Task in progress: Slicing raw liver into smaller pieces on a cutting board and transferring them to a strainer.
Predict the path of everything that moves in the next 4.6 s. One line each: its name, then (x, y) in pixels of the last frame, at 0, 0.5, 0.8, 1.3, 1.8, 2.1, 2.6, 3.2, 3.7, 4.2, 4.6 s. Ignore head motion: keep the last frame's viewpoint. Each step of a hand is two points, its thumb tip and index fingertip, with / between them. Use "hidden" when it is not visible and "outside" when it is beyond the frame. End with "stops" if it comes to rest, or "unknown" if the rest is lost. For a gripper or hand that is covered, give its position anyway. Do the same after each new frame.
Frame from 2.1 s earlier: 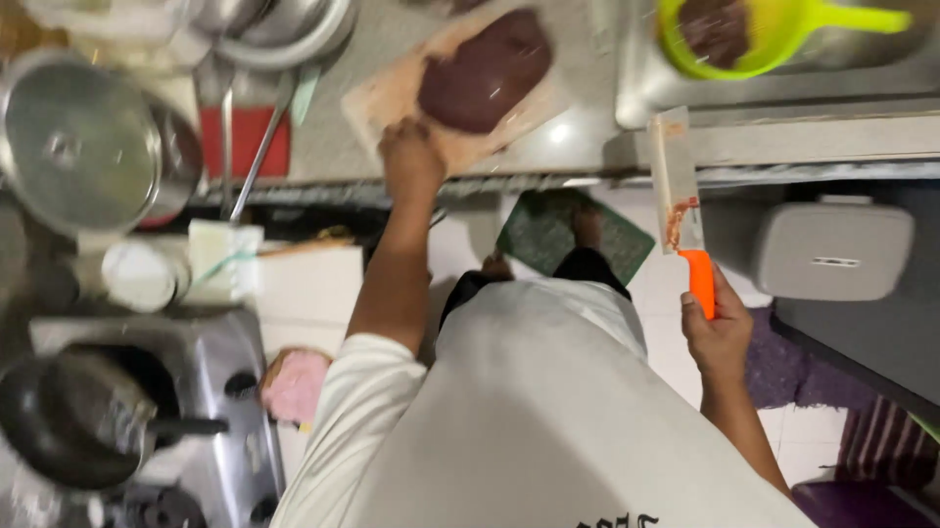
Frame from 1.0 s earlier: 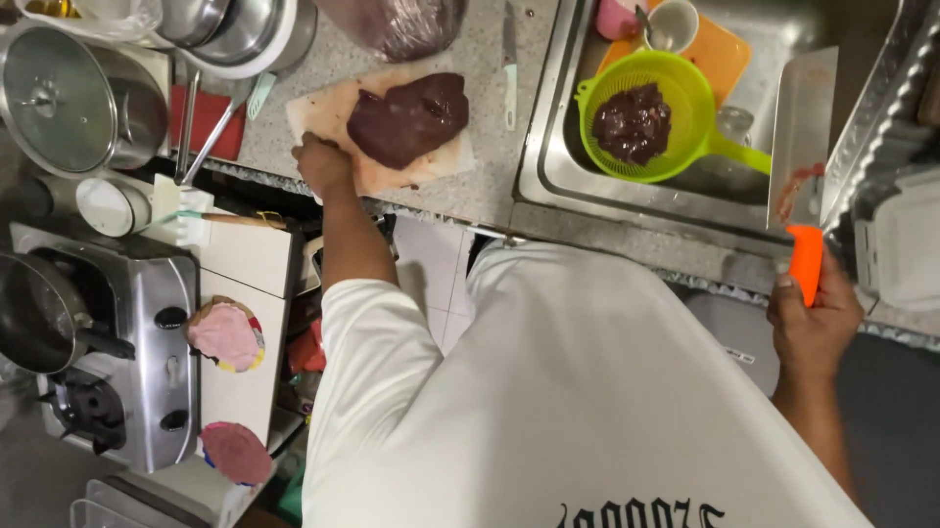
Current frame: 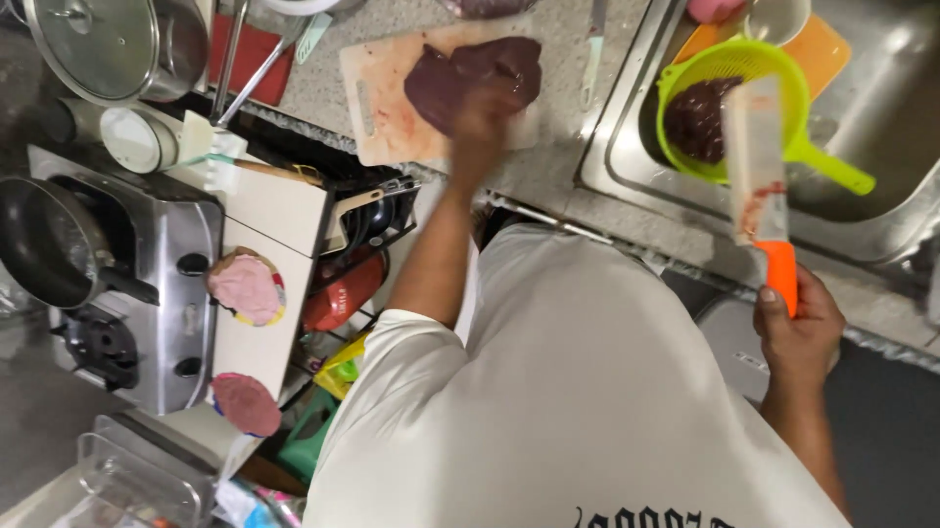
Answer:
cleaver with orange handle: (762, 188) (638, 198) (548, 201) (553, 178) (526, 131) (452, 134) (433, 153) (487, 172) (469, 104) (472, 103) (473, 93)
large slab of raw liver: (470, 81) (475, 80) (456, 84) (463, 75) (452, 83) (452, 83) (449, 93) (450, 90) (453, 78) (463, 95) (463, 95)
left hand: (495, 111)/(512, 97) (461, 92)/(432, 50) (428, 113)/(405, 71) (462, 95)/(449, 48) (404, 107)/(392, 69) (398, 80)/(390, 44) (424, 82)/(435, 62) (387, 78)/(389, 59) (429, 94)/(399, 66) (431, 117)/(408, 110) (418, 125)/(395, 121)
right hand: (769, 287)/(782, 262) (606, 291)/(618, 290) (521, 289)/(541, 276) (526, 275)/(542, 268) (521, 225)/(538, 213) (457, 199)/(453, 205) (416, 215)/(418, 214) (478, 232)/(486, 243) (501, 175)/(502, 134) (506, 145)/(487, 108) (512, 135)/(492, 99)

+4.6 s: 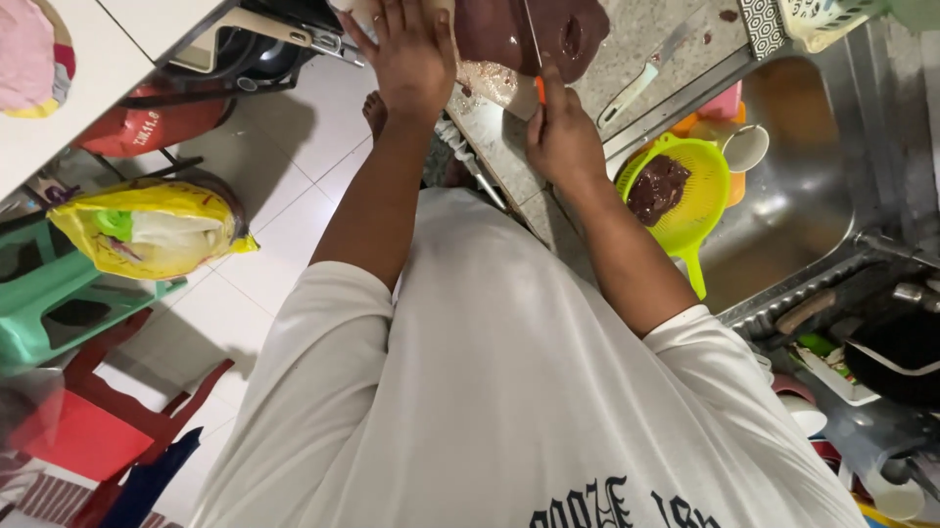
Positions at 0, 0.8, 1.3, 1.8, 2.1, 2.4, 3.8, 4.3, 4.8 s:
cleaver with orange handle: (532, 37) (532, 34) (529, 32) (524, 31) (522, 32) (524, 25) (511, 33) (505, 44) (498, 37)
large slab of raw liver: (529, 29) (548, 24) (559, 18) (555, 18) (551, 15) (555, 11) (532, 17) (530, 31) (522, 23)
left hand: (440, 14)/outside (498, 5)/outside outside outside outside outside outside outside outside
right hand: (538, 112)/(548, 61) (543, 111)/(550, 54) (535, 115)/(543, 59) (531, 117)/(541, 61) (533, 127)/(540, 64) (535, 125)/(542, 61) (497, 122)/(518, 72) (488, 120)/(508, 78) (471, 121)/(504, 74)

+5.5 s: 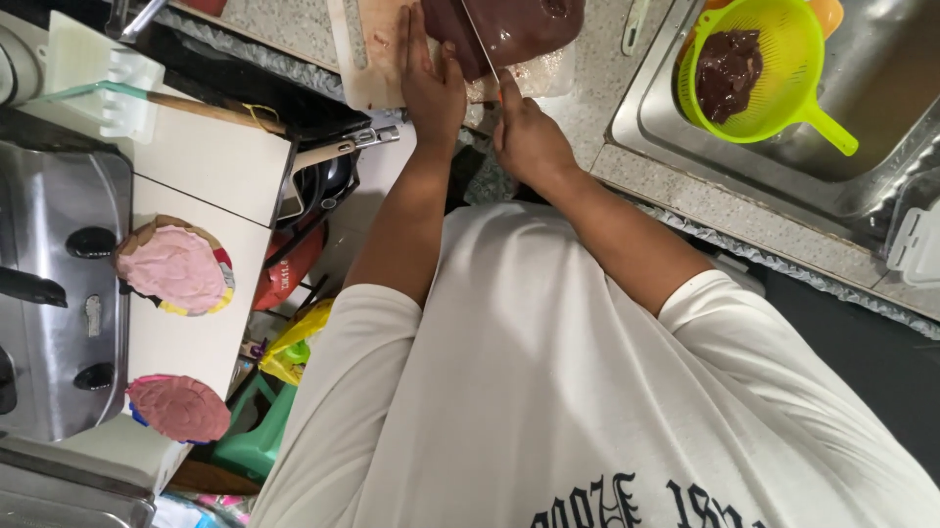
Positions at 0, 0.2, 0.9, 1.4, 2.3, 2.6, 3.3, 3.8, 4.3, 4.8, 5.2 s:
cleaver with orange handle: (485, 51) (485, 53) (494, 45) (485, 43) (485, 25) (484, 22) (481, 13) (477, 10) (478, 7) (493, 27) (491, 33)
large slab of raw liver: (502, 26) (503, 28) (501, 26) (500, 18) (494, 4) (494, 4) outside outside outside outside outside
left hand: (444, 45)/(414, 6) (441, 45)/(415, 5) (440, 43)/(415, 9) (442, 44)/(420, 9) (496, 111)/(491, 64) (476, 49)/outside (455, 5)/outside (463, 10)/outside stops
right hand: (502, 122)/(504, 71) (501, 122)/(505, 69) (519, 110)/(513, 65) (511, 114)/(508, 66) (520, 105)/(518, 62) (524, 106)/(519, 62) (526, 98)/(518, 56) (523, 95)/(516, 60) (521, 89)/(523, 73) (535, 113)/(529, 83) (528, 111)/(533, 104)

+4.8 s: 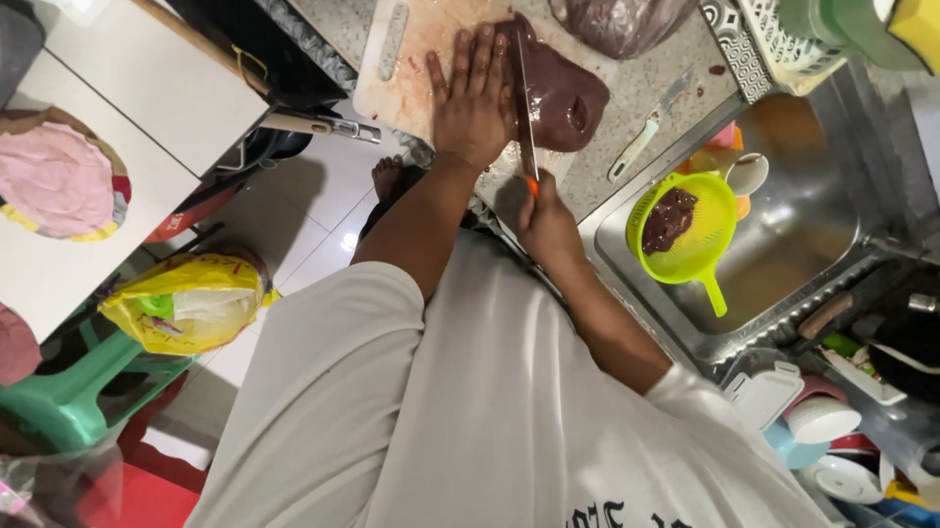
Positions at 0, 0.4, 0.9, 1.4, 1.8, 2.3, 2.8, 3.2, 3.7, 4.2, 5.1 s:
cleaver with orange handle: (526, 114) (522, 119) (530, 161) (539, 215) (523, 214) (515, 216) (509, 229) (539, 219) (446, 142) (447, 126) (439, 106)
small piece of raw liver: hidden hidden hidden (488, 99) (482, 105) (459, 106) (429, 64) (470, 83) (438, 75) (461, 75) (460, 78)
left hand: (509, 86)/(498, 37) (512, 89)/(498, 39) (505, 77)/(489, 30) (502, 75)/(499, 30) (459, 135)/(486, 85) (430, 112)/(442, 95) (412, 63)/(418, 41) (471, 97)/(479, 74) (373, 63)/(354, 45) (432, 80)/(433, 73) (418, 65)/(416, 58)
right hand: (531, 202)/(535, 174) (527, 198)/(532, 193) (539, 235)/(546, 231) (551, 282)/(561, 285) (521, 281)/(527, 284) (505, 284)/(513, 289) (504, 296)/(508, 302) (515, 293)/(518, 295) (439, 221)/(454, 217) (438, 203)/(451, 206) (435, 185)/(446, 180)

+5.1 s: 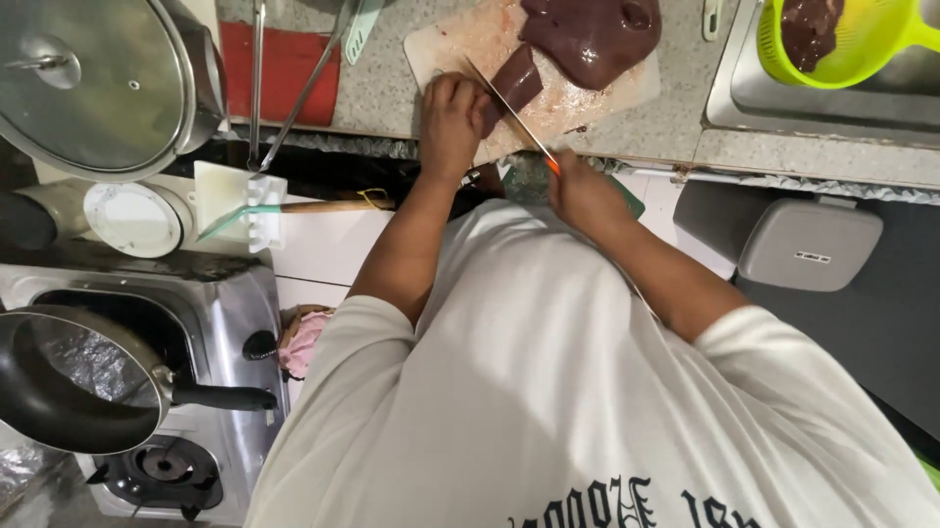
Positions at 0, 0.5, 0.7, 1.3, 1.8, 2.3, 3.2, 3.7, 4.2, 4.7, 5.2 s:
cleaver with orange handle: (514, 117) (608, 128) (604, 126) (678, 129) (731, 137) (678, 138) (535, 184) (544, 186) (536, 191) (522, 170) (521, 170)
small piece of raw liver: (515, 78) (515, 78) (515, 78) (517, 67) (526, 95) (525, 117) (528, 131) stops
small piece of raw liver: (486, 114) (477, 119) (465, 127) (456, 88) (447, 52) stops
left hand: (479, 101)/(474, 98) (477, 136)/(469, 108) (473, 137)/(467, 122) (509, 83)/(494, 68) (547, 85)/(528, 74) (481, 100)/(473, 103) (526, 152)/(532, 111) (536, 155)/(527, 114) (530, 155)/(528, 109) stops
right hand: (554, 178)/(559, 167) (634, 192)/(648, 188) (635, 195)/(646, 187) (715, 204)/(713, 194) (770, 203)/(761, 203) (728, 202)/(719, 197) (531, 231)/(545, 209) (536, 223)/(536, 231) (529, 237)/(549, 208) (517, 213)/(511, 215) (518, 209)/(517, 188)

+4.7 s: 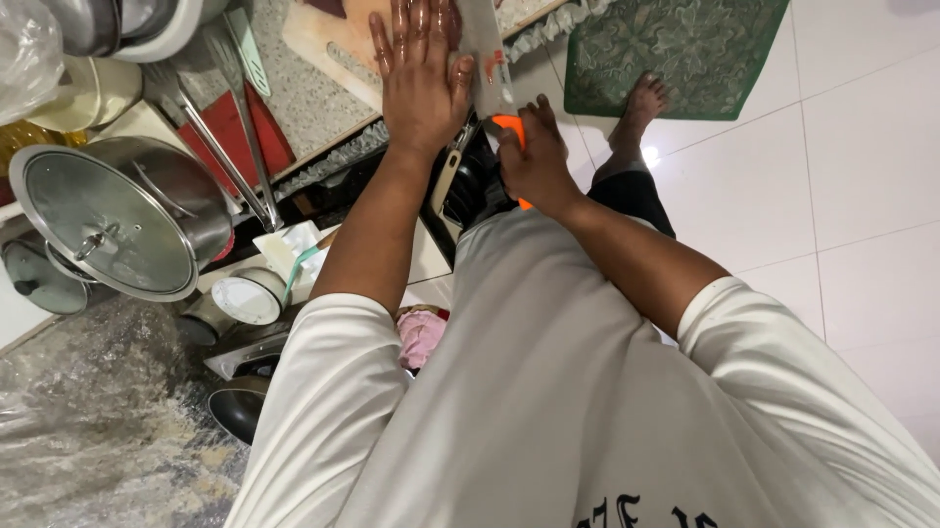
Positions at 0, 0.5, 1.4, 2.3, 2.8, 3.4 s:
cleaver with orange handle: (491, 73) (489, 74) (481, 74) (473, 97) (426, 105) (762, 83)
small piece of raw liver: (449, 25) (446, 23) (442, 21) (434, 8) (433, 3) (424, 16)
left hand: (469, 55)/outside (467, 55)/outside (476, 58)/outside (476, 58)/outside (456, 40)/outside outside
right hand: (510, 129)/(513, 133) (506, 125)/(502, 97) (494, 131)/(512, 81) (480, 121)/(480, 131) (466, 151)/(459, 153) (777, 182)/(765, 191)

